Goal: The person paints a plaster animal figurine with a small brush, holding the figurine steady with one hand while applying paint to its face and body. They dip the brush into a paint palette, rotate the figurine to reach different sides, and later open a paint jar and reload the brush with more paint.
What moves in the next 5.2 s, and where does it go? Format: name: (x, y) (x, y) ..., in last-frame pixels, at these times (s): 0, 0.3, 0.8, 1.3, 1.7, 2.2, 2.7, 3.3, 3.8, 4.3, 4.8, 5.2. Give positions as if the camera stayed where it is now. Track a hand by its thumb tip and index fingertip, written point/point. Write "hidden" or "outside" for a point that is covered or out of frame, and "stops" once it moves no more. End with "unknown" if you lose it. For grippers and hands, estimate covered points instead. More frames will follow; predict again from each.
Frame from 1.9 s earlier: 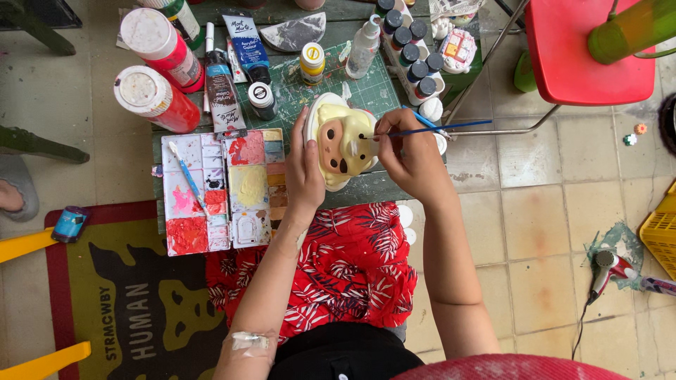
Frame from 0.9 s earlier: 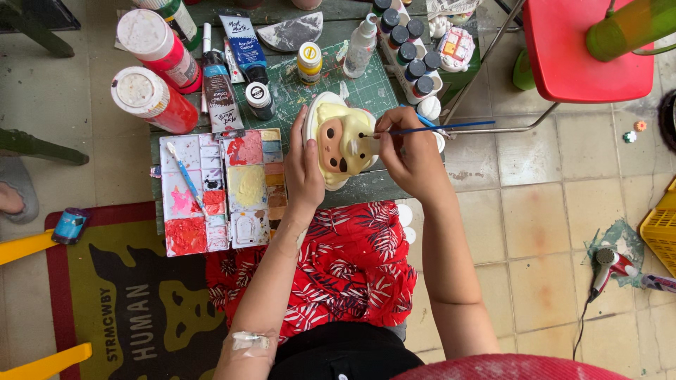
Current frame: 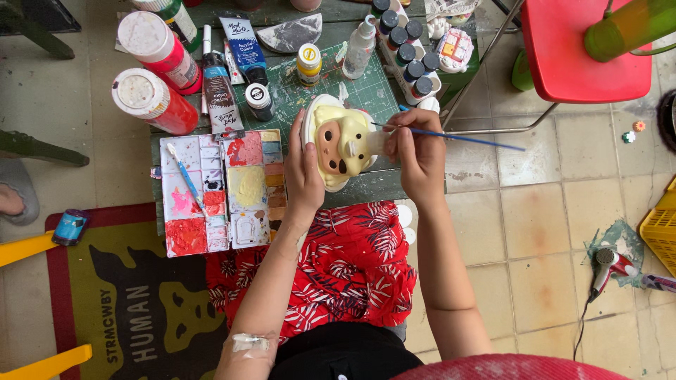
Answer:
yellow plaster animal figurine: (342, 144) (342, 146) (331, 150) (333, 128) (339, 139) (339, 148) (339, 137) (338, 131) (340, 129) (340, 130) (344, 139) (345, 145)
thin blue paintbrush with dark tip: (448, 136) (441, 171) (421, 171) (424, 141) (427, 146) (420, 175) (404, 155) (390, 152) (451, 220) (376, 164) (383, 174) (393, 178)
left hand: (307, 142)/(303, 112) (306, 150)/(297, 121) (292, 160)/(284, 138) (306, 154)/(293, 130) (300, 165)/(304, 150) (302, 175)/(306, 156) (291, 157)/(333, 148) (307, 145)/(321, 152) (284, 170)/(305, 179) (248, 190)/(257, 195) (276, 179)/(278, 180) (300, 172)/(299, 166)
right hand: (403, 130)/(401, 123) (413, 148)/(407, 137) (397, 146)/(390, 130) (401, 117)/(393, 99) (404, 121)/(394, 107) (392, 151)/(394, 135) (366, 139)/(383, 111) (359, 135)/(377, 110) (445, 189)/(437, 175) (351, 142)/(373, 134) (349, 157)/(373, 144) (358, 166)/(387, 156)

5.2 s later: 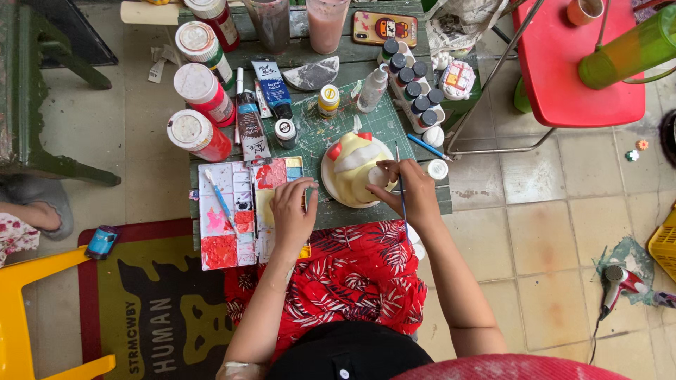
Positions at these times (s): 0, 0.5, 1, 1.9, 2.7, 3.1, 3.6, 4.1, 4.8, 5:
yellow plaster animal figurine: (357, 168) (360, 169) (360, 167) (348, 157) stops
thin blue paintbrush with dark tip: (402, 198) (418, 191) (403, 195) (410, 165) (434, 227) (417, 227) (434, 230) (456, 214) (461, 199) (455, 176)
left hand: (316, 193)/(315, 187) (319, 187)/(311, 185) (326, 185)/(320, 180) (332, 200)/(322, 193) (269, 182)/(272, 178) (272, 186)/(277, 188) (291, 190)/(289, 181) (282, 191)/(267, 172) (276, 188)/(263, 173) (261, 182)/(260, 174)
right hand: (370, 187)/(396, 178) (379, 186)/(406, 171) (379, 186)/(386, 161) (376, 159)/(386, 145) (414, 200)/(414, 198) (403, 200)/(401, 196) (436, 218)/(425, 191) (448, 187)/(440, 187) (456, 181)/(454, 181) (451, 176)/(449, 163)

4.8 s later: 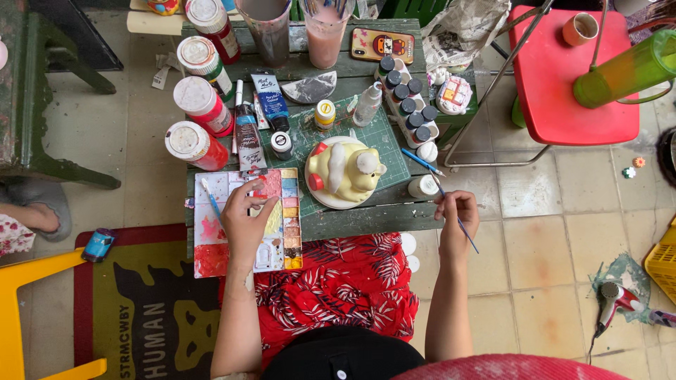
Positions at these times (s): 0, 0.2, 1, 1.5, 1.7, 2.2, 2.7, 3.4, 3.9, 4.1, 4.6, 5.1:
thin blue paintbrush with dark tip: (454, 213) (448, 190) outside outside (351, 0) hidden hidden hidden hidden hidden hidden hidden
thin blue paintbrush with pale tip: hidden hidden hidden hidden hidden hidden hidden (359, 1) outside outside outside outside
left hand: (271, 197)/(259, 182) (257, 191)/(256, 183) (257, 188)/(257, 181) (229, 196)/(230, 190) (237, 195)/(238, 187) (252, 190)/(253, 183) (260, 190)/(261, 183) (270, 190)/(267, 180) stops
right hand: (450, 195)/(448, 195) (445, 190)/(443, 177) outside (348, 4)/outside (348, 8)/(360, 3) outside outside outside outside outside outside outside

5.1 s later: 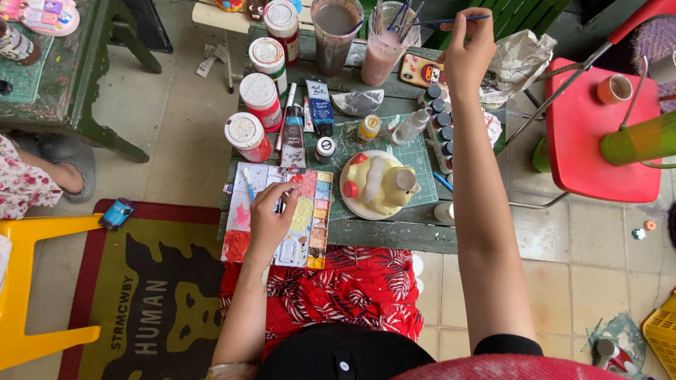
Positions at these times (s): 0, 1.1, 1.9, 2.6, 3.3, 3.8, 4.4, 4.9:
thin blue paintbrush with pale tip: (449, 21) (452, 35) (486, 202) (471, 219) (450, 84) (490, 105) (393, 211) (390, 220)
light blue paintbrush: (249, 188) (249, 188) (247, 198) (251, 191) (265, 176) (256, 184) stops
small green paint bottle with dark cap: (431, 94) (431, 94) (431, 94) (431, 94) (427, 100) (457, 105) (357, 233) (351, 248)
left hand: (297, 193)/(297, 185) (249, 203)/(244, 204) (244, 210)/(236, 213) (249, 198)/(238, 198) (296, 196)/(291, 191) (293, 197)/(290, 190) (351, 240)/(349, 222) (347, 255)/(345, 236)
right hand: (460, 11)/(461, 13) (478, 42)/(469, 32) (478, 220)/(476, 210) (467, 224)/(462, 214) (421, 107)/(439, 98) (470, 106)/(481, 115) (368, 238)/(388, 235) (358, 253)/(381, 252)

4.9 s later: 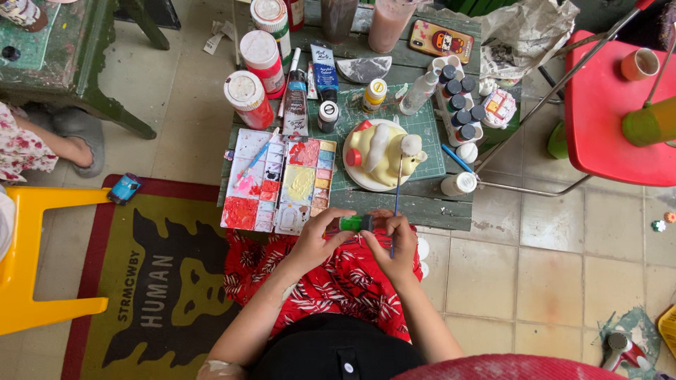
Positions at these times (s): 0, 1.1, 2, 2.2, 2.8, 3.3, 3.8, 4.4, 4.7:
thin blue paintbrush with pale tip: (397, 198) (396, 212) (506, 50) (480, 45) (484, 39) (482, 38) (515, 103) (476, 192) (477, 181)
small green paint bottle with dark cap: (355, 224) (359, 228) (478, 68) (460, 66) (464, 67) (461, 64) (457, 59) stops
large green paint jar with white lid: (271, 22) (271, 22) (271, 22) (269, 29) outside (267, 104) (371, 220) (431, 210) (429, 197)
left hand: (351, 234)/(350, 215) (356, 238)/(352, 221) (279, 62)/(233, 19) (281, 62)/(231, 23) (273, 24)/outside (273, 158)/(249, 110) (381, 253)/(368, 205) (427, 235)/(426, 192) (373, 195)/(367, 181)
right hand: (363, 232)/(387, 232) (363, 241)/(390, 239) (462, 80)/(484, 71) (446, 75)/(469, 64) (452, 74)/(471, 62) (449, 76)/(469, 61) (480, 134)/(493, 141) (417, 225)/(454, 220) (421, 210)/(459, 209)

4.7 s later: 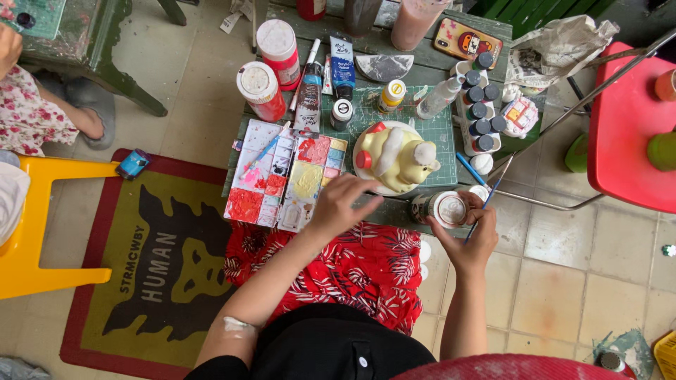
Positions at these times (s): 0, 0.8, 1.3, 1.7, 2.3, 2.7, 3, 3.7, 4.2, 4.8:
thin blue paintbrush with pale tip: (491, 193) (478, 207) (479, 214) (503, 199) (396, 229) (369, 224) (384, 208) (502, 240) (490, 232) (480, 218)
small white paint jar: (474, 195) (474, 195) (474, 195) (474, 207) (369, 269) (352, 267) (357, 250) (352, 233) (364, 211) (357, 210)
small white jar lid: (478, 194) (478, 194) (478, 194) (479, 206) (374, 269) (358, 267) (363, 249) (442, 254) (454, 225) (445, 224)
left hand: (381, 197)/(378, 182) (350, 124)/(342, 100) (344, 126)/(334, 91) (335, 162)/(329, 137) (365, 269)/(369, 248) (356, 281)/(365, 258) (358, 261)/(355, 239) (363, 246)/(361, 224) (375, 224)/(366, 188) (360, 225)/(346, 191)
right hand: (429, 216)/(469, 219) (421, 225)/(457, 228) (430, 233)/(464, 233) (458, 209)/(482, 218) (361, 264)/(383, 264) (351, 271)/(373, 262) (354, 260)/(376, 249) (427, 258)/(467, 264) (444, 229)/(465, 244) (466, 244)/(461, 233)

